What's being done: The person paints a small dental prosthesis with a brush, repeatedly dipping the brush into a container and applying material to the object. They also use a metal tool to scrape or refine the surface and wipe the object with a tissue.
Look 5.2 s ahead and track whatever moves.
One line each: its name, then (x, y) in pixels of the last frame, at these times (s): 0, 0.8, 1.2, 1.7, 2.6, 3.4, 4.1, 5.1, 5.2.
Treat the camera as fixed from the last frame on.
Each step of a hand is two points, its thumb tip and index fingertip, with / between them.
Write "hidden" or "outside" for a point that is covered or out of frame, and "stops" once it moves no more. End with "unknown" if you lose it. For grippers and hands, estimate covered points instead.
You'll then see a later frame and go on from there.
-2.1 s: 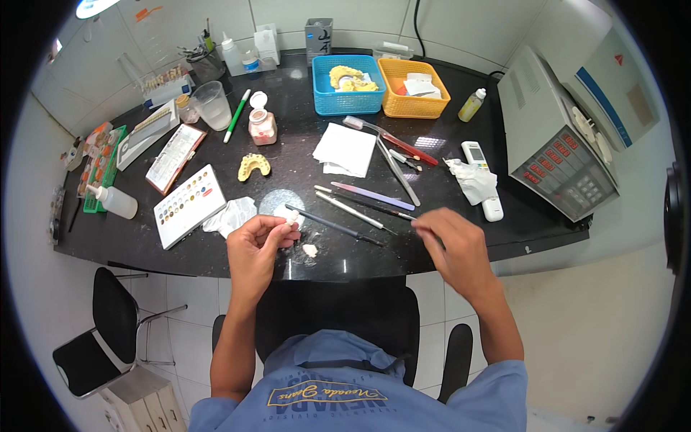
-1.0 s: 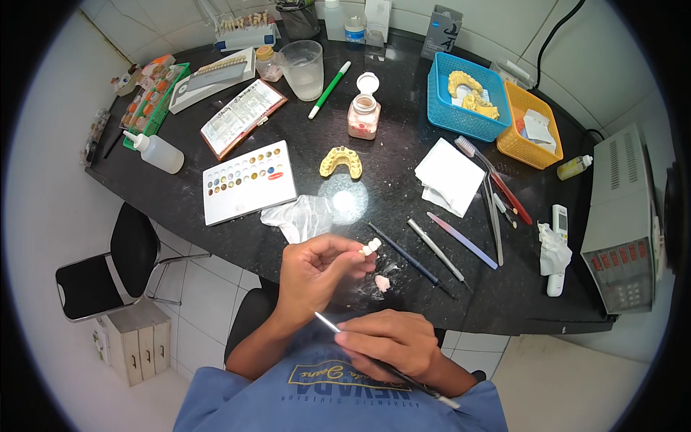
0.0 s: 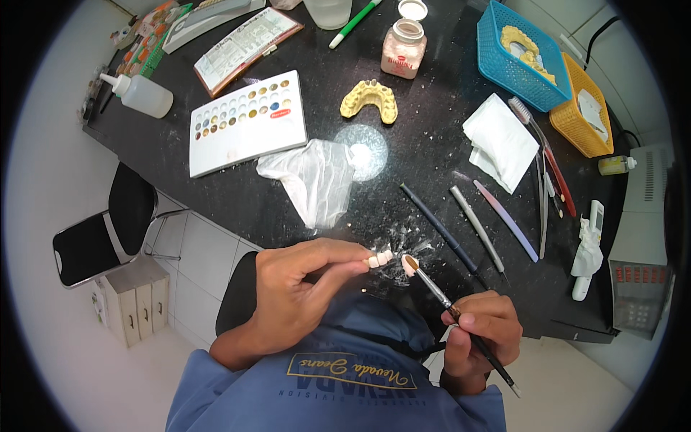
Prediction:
black-handled paint brush: (461, 322) (448, 309) (447, 315) (442, 313) (440, 317) (437, 318) (441, 314) (440, 321) (442, 320)
right hand: (444, 327)/(465, 315) (430, 320)/(450, 306) (431, 324)/(451, 312) (427, 320)/(446, 309) (424, 322)/(438, 312) (419, 327)/(432, 316) (429, 327)/(450, 319) (427, 331)/(444, 322) (428, 330)/(447, 323)

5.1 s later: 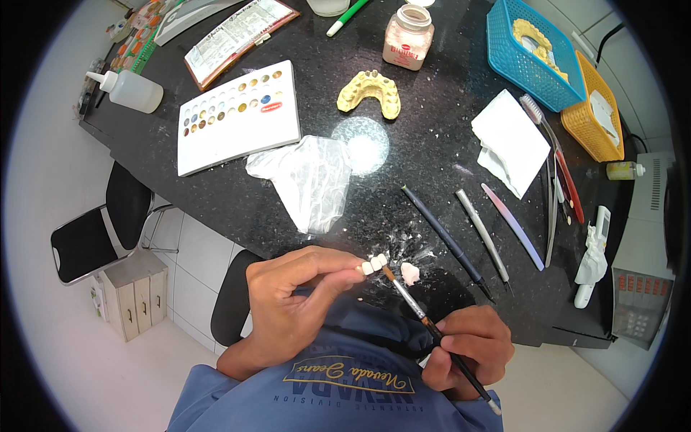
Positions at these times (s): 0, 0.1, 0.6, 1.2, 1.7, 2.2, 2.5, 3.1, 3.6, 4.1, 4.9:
black-handled paint brush: (441, 338) (443, 338) (437, 333) (438, 337) (438, 334) (443, 331) (440, 331) (442, 333) (443, 333) (468, 326) (464, 329)
right hand: (426, 342)/(445, 335) (427, 342)/(447, 336) (425, 339)/(443, 335) (425, 342)/(442, 337) (425, 340)/(445, 335) (430, 340)/(453, 332) (425, 340)/(448, 331) (429, 340)/(453, 331) (429, 340)/(453, 328) (457, 340)/(476, 326) (461, 338)/(477, 323)

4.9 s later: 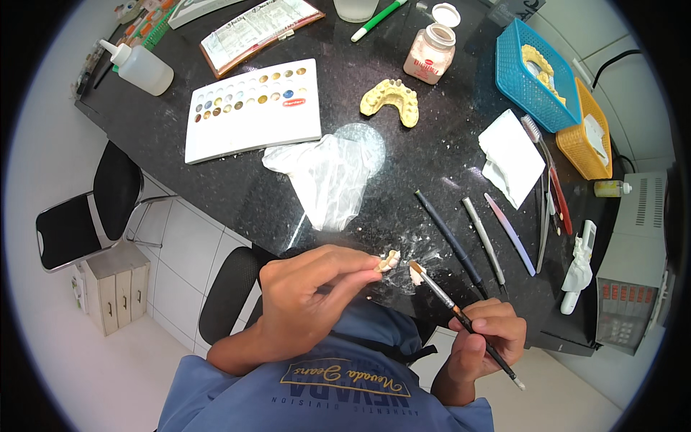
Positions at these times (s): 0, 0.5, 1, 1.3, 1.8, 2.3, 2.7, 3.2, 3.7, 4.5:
small white dental bridge: (389, 261) (382, 298) (349, 282) (372, 296) (385, 291) (387, 289) (399, 291) stops
black-handled paint brush: (469, 324) (492, 317) (502, 351) (573, 244) (501, 216) (464, 253) stops
silver metal carving tool: (485, 240) (485, 240) (485, 240) (485, 240) (487, 233) (470, 363) (456, 349) (453, 348) stops
left hand: (372, 272)/(372, 260) (370, 300)/(366, 300) (345, 286)/(352, 283) (363, 297)/(369, 288) (369, 293)/(377, 285) (371, 291)/(375, 286) (377, 293)/(379, 289) (378, 293)/(381, 289) (383, 299)/(385, 289) (382, 299)/(383, 293)
right hand: (465, 334)/(478, 320) (482, 347)/(504, 328) (490, 372)/(503, 348) (545, 285)/(572, 246) (499, 264)/(506, 237) (440, 356)/(457, 350) (426, 337)/(453, 329) (423, 336)/(447, 330) stops

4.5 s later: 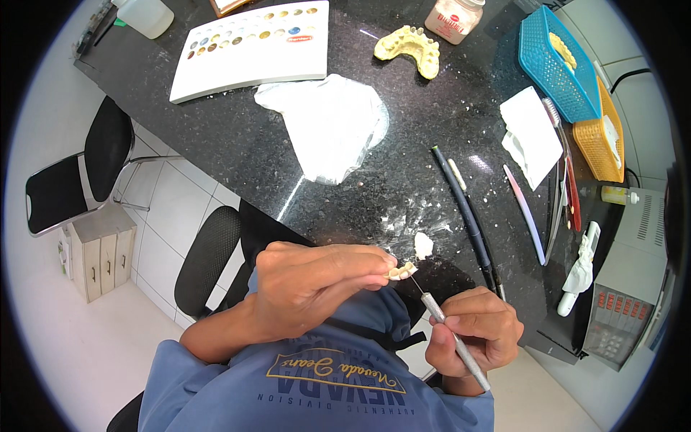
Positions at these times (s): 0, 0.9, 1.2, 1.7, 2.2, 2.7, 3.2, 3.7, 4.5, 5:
silver metal carving tool: (456, 341) (457, 343) (458, 344) (468, 341) (559, 371) (462, 344) (463, 341) stops
left hand: (378, 274)/(381, 267) (377, 274)/(382, 266) (378, 273)/(382, 265) (372, 268)/(375, 262) (370, 263)/(375, 257) (376, 267)/(380, 259) stops
right hand: (421, 319)/(450, 318) (424, 321)/(451, 319) (424, 322)/(451, 321) (438, 325)/(472, 320) (513, 358)/(538, 336) (434, 326)/(463, 322) (439, 321)/(465, 318) (440, 316)/(462, 314) (434, 318)/(461, 316) (433, 319)/(460, 316)

